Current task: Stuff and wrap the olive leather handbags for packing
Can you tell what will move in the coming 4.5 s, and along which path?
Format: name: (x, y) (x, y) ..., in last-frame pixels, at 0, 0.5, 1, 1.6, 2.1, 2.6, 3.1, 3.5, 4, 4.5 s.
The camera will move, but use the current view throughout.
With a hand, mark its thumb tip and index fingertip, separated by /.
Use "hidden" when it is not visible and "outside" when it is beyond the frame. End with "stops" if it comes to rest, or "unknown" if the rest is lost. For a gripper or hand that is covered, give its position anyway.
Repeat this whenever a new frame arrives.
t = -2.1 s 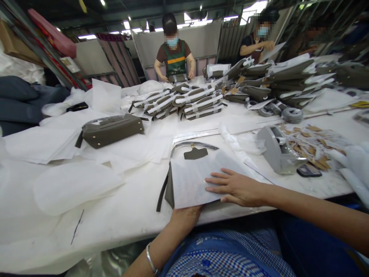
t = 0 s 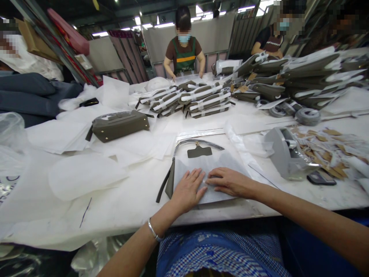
olive leather handbag: (200, 174) (200, 174) (199, 172) (200, 174) (201, 175) (198, 173) (197, 167) (197, 166) (196, 171) (201, 175)
translucent white wrapping sheet: (206, 175) (206, 175) (204, 175) (205, 177) (204, 176) (199, 175) (198, 169) (198, 169) (198, 174) (208, 181)
left hand: (206, 189)/(205, 174) (207, 189)/(205, 174) (202, 189)/(202, 174) (199, 192)/(201, 177) (197, 199)/(197, 177) (194, 196)/(194, 175) (192, 169)/(188, 161) (190, 166)/(186, 165) (190, 164)/(189, 164) (202, 192)/(200, 173)
right hand: (215, 190)/(206, 184) (215, 191)/(206, 185) (211, 191)/(202, 175) (209, 190)/(200, 176) (211, 193)/(200, 174) (208, 178)/(198, 170) (206, 165)/(204, 157) (206, 160)/(208, 161) (203, 166)/(208, 166) (202, 164)/(208, 164)

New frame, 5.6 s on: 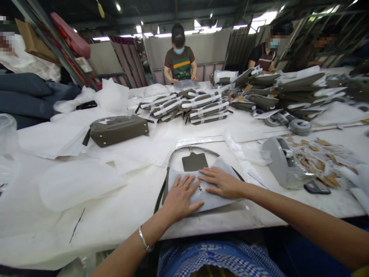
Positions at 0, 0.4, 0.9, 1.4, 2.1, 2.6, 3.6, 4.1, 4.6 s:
translucent white wrapping sheet: (203, 191) (205, 189) (206, 196) (209, 197) (207, 196) (209, 197) (205, 193) (205, 189) (205, 186)
left hand: (203, 204)/(199, 182) (203, 204)/(200, 183) (202, 204)/(200, 184) (202, 209)/(205, 197) (199, 210)/(212, 202) (204, 211)/(211, 202) (192, 203)/(212, 200) unknown
right hand: (206, 188)/(198, 177) (191, 152)/(191, 146) (205, 185)/(196, 185) (204, 190)/(196, 190) (204, 192)/(198, 192) (204, 191)/(203, 195) (230, 205)/(223, 194) (262, 149)/(253, 140) (247, 134)/(243, 130)

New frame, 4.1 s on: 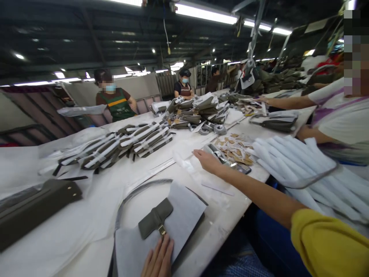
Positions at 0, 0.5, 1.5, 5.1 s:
translucent white wrapping sheet: (166, 234) (166, 228) (160, 243) hidden
right hand: (201, 159)/(193, 153) (185, 152)/(181, 149) (166, 252)/(152, 237) outside

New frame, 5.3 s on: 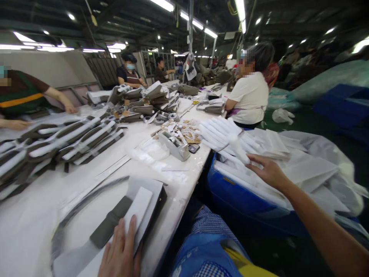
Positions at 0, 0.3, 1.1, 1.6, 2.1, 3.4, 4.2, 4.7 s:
olive leather handbag: hidden (118, 234) (121, 229) (120, 226) (116, 234) (112, 241) (106, 242) (107, 241)
translucent white wrapping sheet: hidden (123, 237) (127, 231) (129, 229) (124, 236) (117, 246) (110, 248) (112, 247)
flat white foam pad: hidden (125, 227) (125, 226) (126, 222) (122, 229) (113, 243) (105, 249) (108, 246)
white foam roll: (240, 154) (174, 221) hidden hidden hidden hidden hidden hidden
right hand: (246, 165)/(243, 158) (192, 198)/(181, 201) (164, 212)/(157, 218) (167, 199)/(161, 199) (157, 205)/(141, 214) (154, 204)/(150, 200) (175, 172)/(172, 170) (178, 163)/(175, 159)

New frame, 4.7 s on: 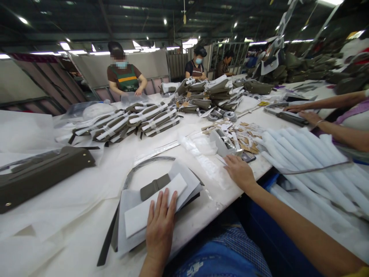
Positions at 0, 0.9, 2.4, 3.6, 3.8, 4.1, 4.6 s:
olive leather handbag: (157, 200) (157, 201) (158, 202) (149, 212) (149, 208) (146, 203) (148, 202)
translucent white wrapping sheet: (159, 206) (158, 206) (159, 209) (155, 218) (154, 215) (149, 212) (150, 211)
flat white foam pad: (157, 204) (156, 204) (157, 205) (154, 216) (152, 212) (149, 208) (149, 207)
clear plastic strip: (214, 165) (209, 179) hidden (164, 171) (168, 182) (172, 193) (172, 187)
left hand: (169, 210)/(175, 194) (169, 210)/(175, 194) (169, 213)/(174, 198) (168, 224)/(173, 208) (166, 219)/(170, 203) (162, 213)/(167, 197) (167, 217)/(175, 196)
right hand: (225, 166)/(221, 161) (218, 192)/(215, 194) (192, 192)/(188, 184) (160, 179)/(159, 177) (170, 191)/(165, 190) (182, 206)/(166, 199) (191, 198)/(169, 197)

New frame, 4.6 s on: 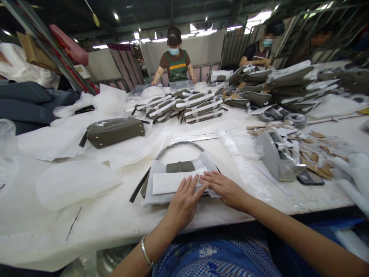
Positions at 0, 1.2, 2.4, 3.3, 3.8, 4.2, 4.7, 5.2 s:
right hand: (219, 191)/(199, 181) (215, 165)/(209, 161) (224, 210)/(221, 208) (213, 190)/(209, 182) (210, 194)/(203, 193) (224, 216)/(213, 208) (217, 213)/(210, 208) (217, 208)/(208, 208)

